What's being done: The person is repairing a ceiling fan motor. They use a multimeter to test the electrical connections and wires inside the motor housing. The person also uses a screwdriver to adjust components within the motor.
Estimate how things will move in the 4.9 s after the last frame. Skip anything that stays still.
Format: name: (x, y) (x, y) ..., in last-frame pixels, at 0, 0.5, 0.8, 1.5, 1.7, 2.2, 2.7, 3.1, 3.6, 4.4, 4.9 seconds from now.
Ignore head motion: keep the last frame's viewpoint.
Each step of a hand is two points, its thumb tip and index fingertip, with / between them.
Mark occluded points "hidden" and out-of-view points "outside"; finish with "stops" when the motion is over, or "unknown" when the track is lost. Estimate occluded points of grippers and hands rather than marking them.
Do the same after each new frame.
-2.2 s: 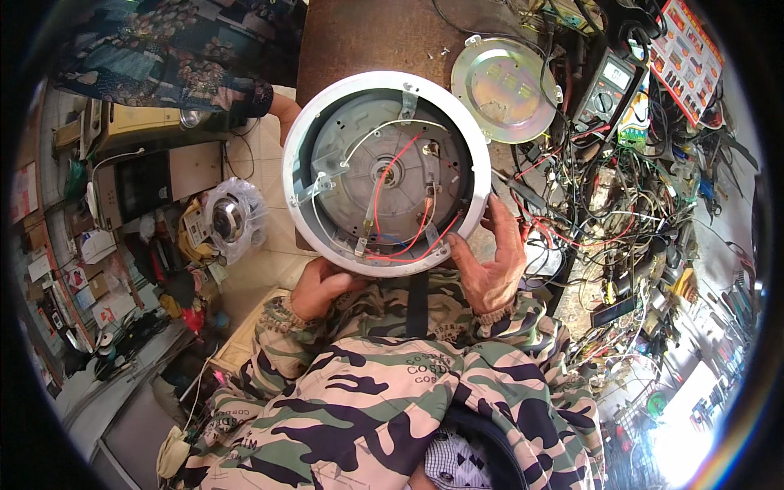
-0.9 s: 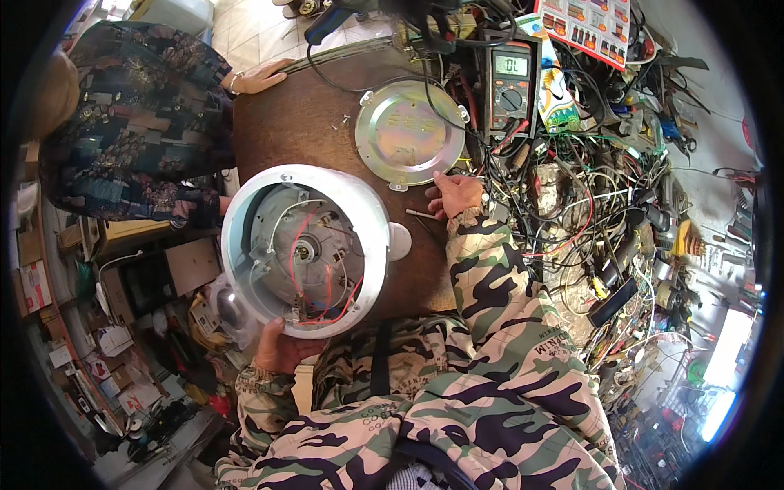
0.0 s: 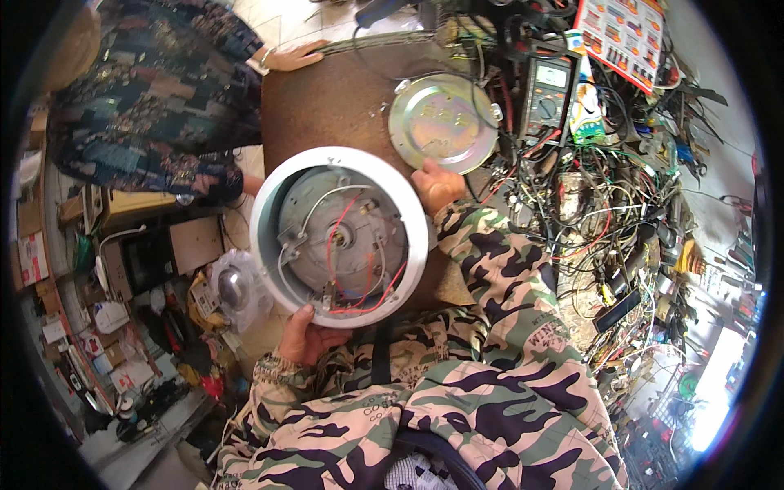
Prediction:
red and black handled screwdriver: (468, 245) (468, 245) (468, 245) (468, 245) (477, 256) (500, 311) (287, 333) (282, 318) (274, 319) (297, 289) (326, 272)
small silver screw: hidden hidden hidden hidden hidden hidden (311, 361) (297, 346) (287, 334) (328, 333) (353, 331)
left hand: (305, 302)/(336, 304) (342, 369)/(338, 346) (362, 374)/(367, 365) (316, 338)/(325, 331) (318, 333)/(328, 324) (300, 338)/(303, 327) (301, 361)/(307, 349) (287, 352)/(292, 338) (278, 339)/(281, 329) (291, 344)/(294, 331) (310, 338)/(331, 342)
right hand: (415, 181)/(419, 181) (438, 301)/(436, 291) (373, 386)/(356, 365) (489, 277)/(500, 270) (478, 266)/(489, 255) (541, 314)/(557, 291) (421, 381)/(423, 351) (408, 379)/(414, 348) (382, 383)/(377, 362) (406, 352)/(421, 327) (452, 297)/(461, 277)

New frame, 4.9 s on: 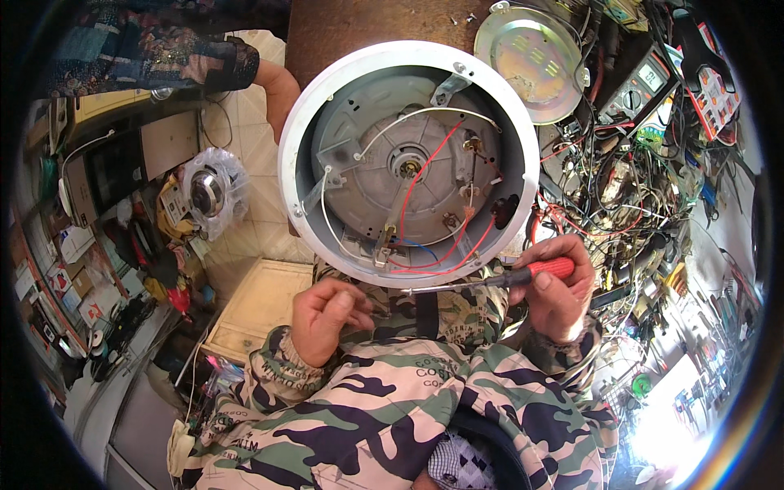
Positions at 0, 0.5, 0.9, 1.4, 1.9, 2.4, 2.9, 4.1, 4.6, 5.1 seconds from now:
red and black handled screwdriver: (508, 278) (509, 243) (492, 241) (472, 250) (464, 251) (416, 292) (396, 286) (395, 302) (411, 293) (401, 297)
small silver screw: (407, 292) (410, 259) (405, 258) hidden hidden hidden hidden hidden hidden hidden
left hand: (340, 292)/(360, 293) (371, 274)/(394, 277) (371, 273)/(396, 278) (371, 274)/(400, 281) (373, 275)/(401, 280) (374, 276)/(403, 276) (380, 274)/(404, 272) (381, 262)/(409, 267) stops
right hand: (542, 275)/(543, 250) (538, 237)/(542, 217) (511, 242)/(519, 219) (486, 257)/(495, 233) (481, 265)/(489, 241) (433, 322)/(439, 299) (427, 318)/(424, 295) (411, 307)/(435, 303) (437, 307)/(445, 291) (434, 302)/(430, 287)

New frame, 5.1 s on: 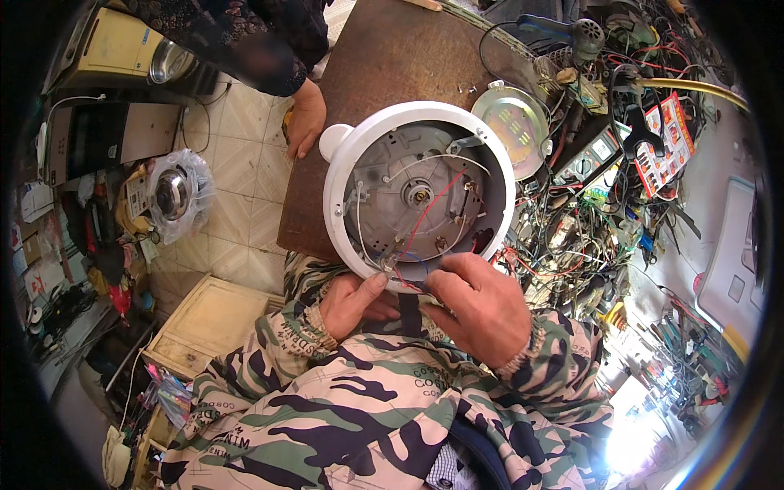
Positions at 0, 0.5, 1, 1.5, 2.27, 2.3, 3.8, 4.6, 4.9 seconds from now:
white round appliance housing with wiring: (419, 195) (419, 193) (422, 196) (419, 194) (416, 197) (416, 197) (373, 192) (361, 204) (353, 200)
round metal cover plate: (512, 131) (512, 131) (512, 131) (512, 131) (512, 131) (512, 131) (512, 131) (503, 124) (483, 98)
red and black handled screwdriver: (421, 287) (424, 285) (417, 288) (418, 286) (428, 287) (426, 286) (501, 262) (505, 164) (473, 132)
left hand: (382, 272)/(397, 281) (382, 272)/(396, 282) (383, 274)/(398, 284) (382, 275)/(397, 283) (379, 274)/(394, 285) (379, 275)/(393, 286) (331, 259)/(343, 269) (316, 272)/(324, 275) (310, 271)/(319, 274)
right hand: (433, 300)/(436, 285) (439, 301)/(445, 288) (431, 302)/(444, 292) (437, 316)/(431, 302) (448, 308)/(447, 292) (444, 307)/(444, 291) (510, 270)/(506, 262) (497, 162)/(496, 175) (450, 131)/(452, 145)

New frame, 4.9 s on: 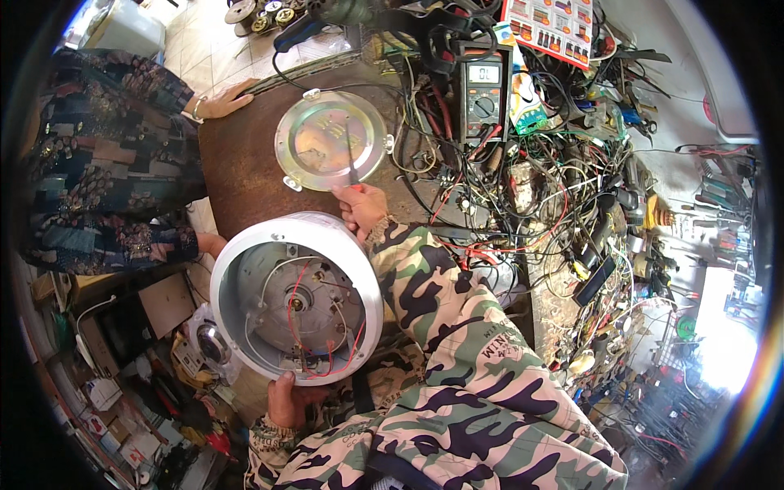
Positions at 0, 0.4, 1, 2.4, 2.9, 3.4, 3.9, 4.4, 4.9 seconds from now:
white round appliance housing with wiring: (296, 298) (295, 296) (296, 299) (280, 323) (292, 316) stops
round metal cover plate: (331, 140) (317, 138) (315, 142) (315, 142) (313, 142) (259, 177) (248, 172) stops
red and black handled screwdriver: (353, 171) (320, 191) (418, 221) (397, 170) (381, 119) (318, 179) (377, 184) (378, 179) (353, 174)
left hand: (286, 372)/(308, 367) (280, 371)/(300, 365) (278, 370)/(303, 366) (274, 401)/(293, 387) (294, 395)/(303, 382) (296, 401)/(295, 382) (297, 401)/(295, 381) (299, 400)/(298, 382) (303, 404)/(303, 385)
right hand: (331, 189)/(343, 198) (315, 209)/(324, 207) (409, 228)/(417, 219) (377, 175)/(391, 170) (360, 128)/(367, 134) (301, 186)/(304, 193) (368, 189)/(374, 184) (370, 183)/(375, 176) (349, 179)/(351, 169)

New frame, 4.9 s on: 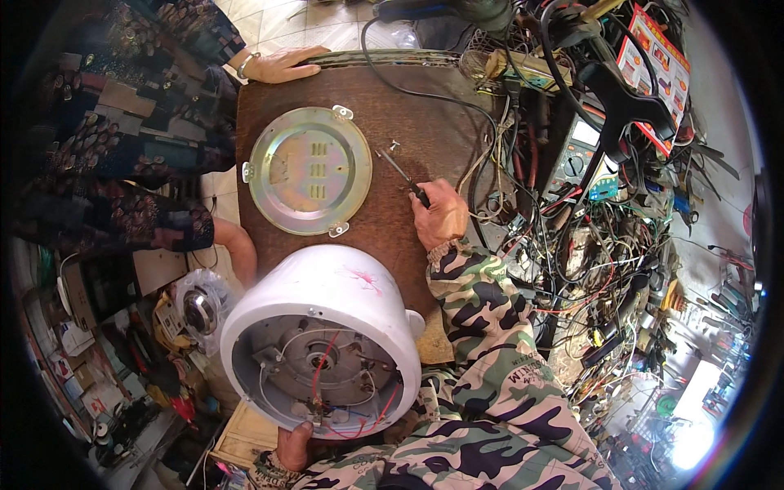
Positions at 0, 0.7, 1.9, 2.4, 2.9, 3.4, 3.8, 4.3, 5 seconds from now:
white round appliance housing with wiring: (321, 343) (354, 313) stops
red and black handled screwdriver: (418, 192) (427, 386) (374, 439) (386, 434) (405, 424) (400, 366) (389, 358) (366, 361) (344, 404)
small silver screw: (379, 152) hidden (316, 443) (313, 436) (310, 429) hidden hidden hidden hidden
left hand: (306, 425)/(305, 401) (339, 411)/(331, 396) (316, 441)/(317, 429) (323, 439)/(328, 430) (307, 427)/(309, 417) (292, 401)/(312, 375) (269, 381)/(268, 352) (275, 378)/(253, 344) (277, 378)/(256, 342)
right hand: (412, 196)/(416, 186) (390, 407)/(388, 393) (379, 453)/(380, 439) (389, 445)/(391, 428) (417, 439)/(438, 408) (407, 367)/(428, 316) (386, 362)/(392, 320) (362, 368)/(357, 333) (352, 410)/(331, 386)

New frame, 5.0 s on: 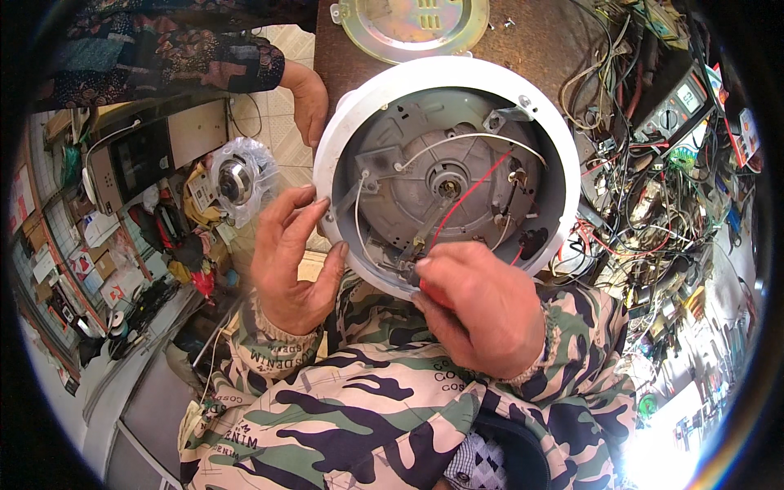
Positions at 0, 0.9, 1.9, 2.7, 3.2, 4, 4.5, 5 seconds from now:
red and black handled screwdriver: (429, 287) (414, 293) (408, 296) (408, 307) (408, 309) (407, 310) stops
right hand: (431, 296)/(423, 261) (430, 326)/(421, 293) (425, 341)/(415, 310) (420, 357)/(408, 335) (422, 364)/(411, 335) (421, 359)/(411, 328) (404, 354)/(400, 327) (410, 355)/(407, 327)

